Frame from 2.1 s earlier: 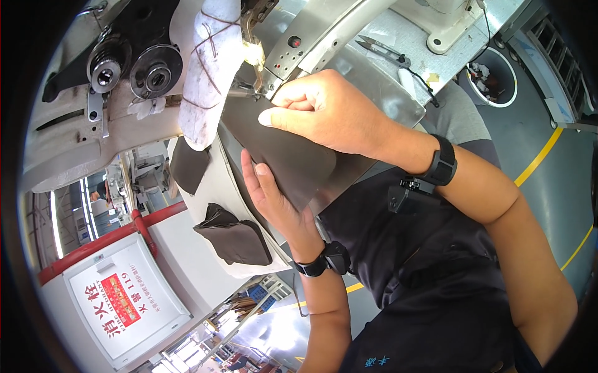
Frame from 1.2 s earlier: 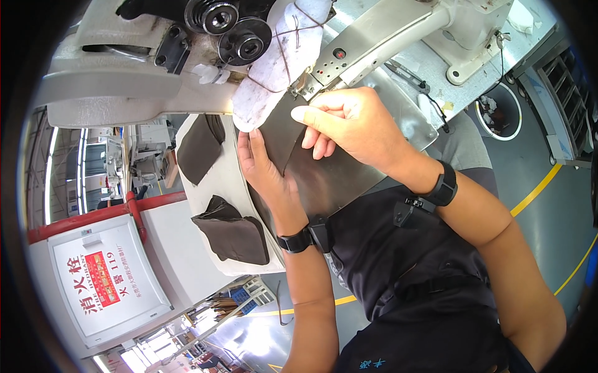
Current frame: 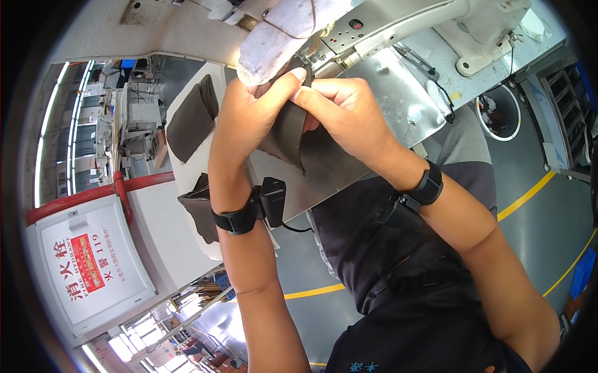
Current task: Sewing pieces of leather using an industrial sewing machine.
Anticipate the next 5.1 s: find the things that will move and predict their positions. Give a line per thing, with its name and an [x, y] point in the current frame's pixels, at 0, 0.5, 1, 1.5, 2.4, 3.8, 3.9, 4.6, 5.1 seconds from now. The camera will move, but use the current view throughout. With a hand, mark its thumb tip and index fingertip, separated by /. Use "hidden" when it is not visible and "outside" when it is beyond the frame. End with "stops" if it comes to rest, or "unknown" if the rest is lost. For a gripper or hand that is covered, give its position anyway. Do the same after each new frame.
dark brown leather panel: [288, 129] [327, 143] [323, 134] [304, 121] [281, 112] [281, 143] [285, 144] [287, 137] [282, 123]
left hand: [300, 76]/[293, 62] [300, 77]/[295, 74] [288, 73]/[296, 82] [276, 69]/[282, 65] [278, 54]/[292, 43] [284, 67]/[311, 93] [283, 71]/[310, 103] [253, 109]/[309, 115] [246, 113]/[253, 104]
right hand: [296, 92]/[302, 117] [315, 85]/[327, 111] [326, 97]/[345, 116] [329, 101]/[319, 115] [303, 88]/[304, 111] [297, 87]/[294, 110] [298, 88]/[295, 109] [382, 80]/[377, 74] [421, 59]/[418, 48]

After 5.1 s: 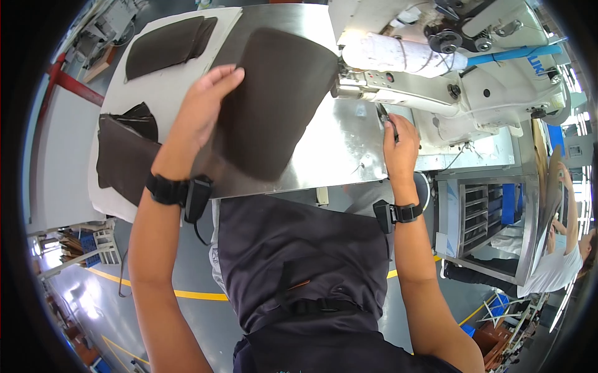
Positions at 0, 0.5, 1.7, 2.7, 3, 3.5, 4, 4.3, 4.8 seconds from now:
dark brown leather panel: [274, 101] [266, 70] stops
dark brown leather panel: [124, 163] [124, 163] [124, 163] [123, 157] [117, 167] [72, 162] [112, 144] [118, 141] [60, 222]
left hand: [239, 72]/[244, 69] [152, 126]/[134, 101] [178, 158]/[143, 145] [171, 157]/[158, 137] [160, 160]/[152, 156] [67, 168]/[66, 162] [146, 164]/[141, 163] [151, 164]/[148, 160] [78, 212]/[76, 192]
right hand: [388, 125]/[391, 116] [388, 124]/[390, 116] [388, 122]/[388, 115] [386, 121]/[386, 118] [380, 126]/[381, 123] [378, 124]/[380, 119] [380, 138]/[385, 124] [196, 190]/[192, 162] [186, 150]/[186, 139]

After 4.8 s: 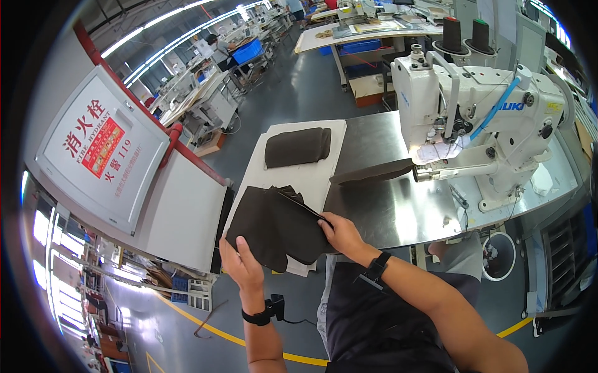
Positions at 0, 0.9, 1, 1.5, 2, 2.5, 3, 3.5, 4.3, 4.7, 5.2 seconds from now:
dark brown leather panel: [259, 227] [380, 226] [390, 229] [401, 228] [402, 205] [402, 201] [399, 201] [400, 198] [398, 201] [402, 200] [396, 195]
left hand: [240, 239]/[237, 228] [317, 222]/[324, 214] [330, 213]/[337, 207] [404, 199]/[399, 197] [405, 169]/[403, 168] [405, 166]/[402, 167] [404, 163]/[401, 164] [403, 164]/[402, 160] [399, 160]/[396, 157] [403, 171]/[402, 158] [400, 163]/[394, 166]
right hand: [322, 221]/[321, 215] [433, 210]/[413, 214] [440, 211]/[423, 213] [420, 207]/[409, 213] [420, 184]/[412, 184] [419, 181]/[411, 185] [417, 178]/[411, 180] [418, 175]/[412, 182] [412, 181]/[407, 184] [416, 184]/[411, 192] [417, 186]/[407, 185]

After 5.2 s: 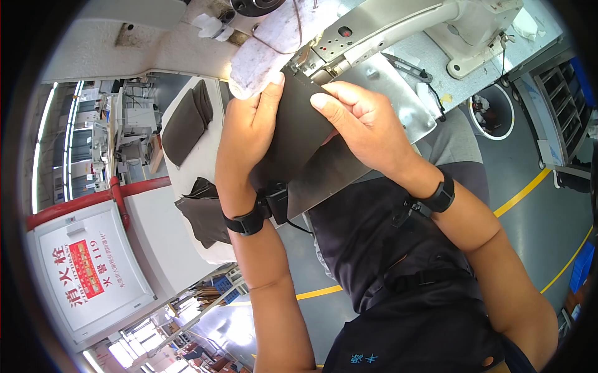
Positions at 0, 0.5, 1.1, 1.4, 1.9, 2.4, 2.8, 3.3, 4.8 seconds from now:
dark brown leather panel: [238, 113] [238, 113] [238, 113] [238, 113] [238, 113] [238, 113] [238, 113] [238, 113] [265, 206]
dark brown leather panel: [294, 132] [271, 123] [267, 147] [267, 156] [274, 160] [329, 169] [338, 164] [343, 152] [314, 133]
black thread snips: [408, 68] [408, 68] [408, 68] [408, 68] [408, 68] [408, 68] [408, 68] [408, 68] [419, 60]
left hand: [277, 79]/[280, 81] [269, 75]/[272, 67] [274, 76]/[288, 70] [269, 84]/[278, 61] [276, 87]/[277, 65] [286, 94]/[284, 83] [290, 89]/[275, 73] [272, 83]/[266, 66] [207, 142]/[214, 138]
right hand: [317, 102]/[305, 104] [299, 97]/[304, 119] [285, 104]/[299, 131] [282, 99]/[297, 125] [287, 96]/[292, 125] [303, 89]/[303, 104] [312, 97]/[324, 119] [321, 100]/[309, 102] [434, 71]/[426, 54]

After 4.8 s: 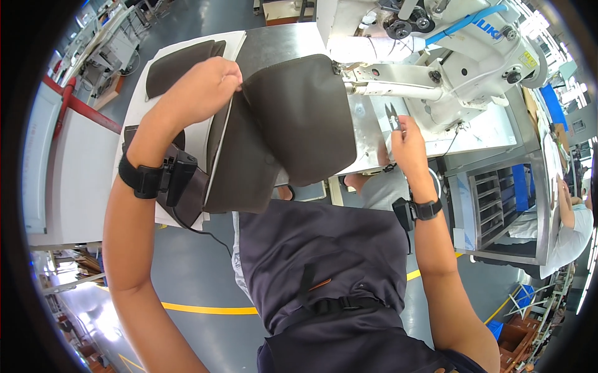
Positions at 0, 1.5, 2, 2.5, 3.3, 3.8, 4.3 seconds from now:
dark brown leather panel: [241, 159] [259, 165] [178, 50] [185, 64] [191, 62] stops
dark brown leather panel: [302, 117] [302, 117] [302, 117] [302, 117] [302, 117] [320, 134] [300, 142]
black thread snips: [394, 119] [258, 120] [407, 134] [392, 125] [388, 119] [398, 118] [398, 118]
left hand: [228, 78]/[229, 82] [224, 105]/[222, 107] [117, 56]/[123, 57] [154, 66]/[155, 66] [222, 81]/[221, 91] [299, 94]/[281, 69] [287, 136]/[261, 112]
right hand: [400, 131]/[400, 119] [260, 110]/[260, 140] [410, 120]/[396, 132] [392, 126]/[383, 138] [381, 121]/[389, 119] [344, 103]/[332, 115] [326, 90]/[315, 104]

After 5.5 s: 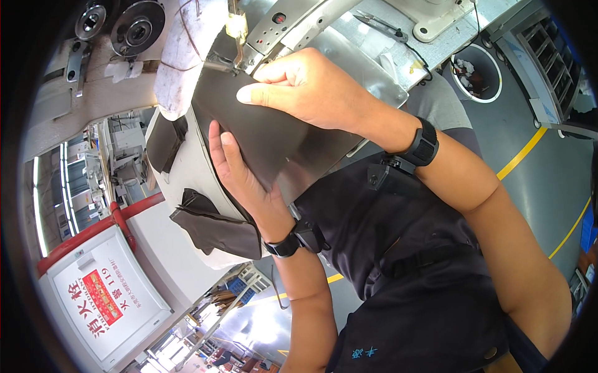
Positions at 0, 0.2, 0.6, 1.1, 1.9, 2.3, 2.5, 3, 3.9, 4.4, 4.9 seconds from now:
dark brown leather panel: [257, 129] [245, 123] [225, 108] [226, 117] [221, 121] [221, 130] [221, 129] [240, 136] [255, 133] [234, 125] [235, 123]
left hand: [220, 137]/[219, 120] [217, 129]/[214, 117] [202, 114]/[202, 106] [195, 113]/[195, 106] [208, 138]/[204, 133] [219, 151]/[215, 145] [224, 161]/[221, 155] [224, 150]/[217, 134] [219, 71]/[215, 62] [213, 66]/[196, 55] [218, 70]/[221, 53]
right hand: [247, 97]/[278, 103] [244, 98]/[273, 108] [241, 95]/[257, 113] [236, 103]/[260, 129] [232, 102]/[254, 127] [232, 99]/[249, 126] [232, 101]/[249, 126] [242, 97]/[276, 118] [275, 105]/[282, 113] [256, 92]/[258, 104] [256, 98]/[257, 113]

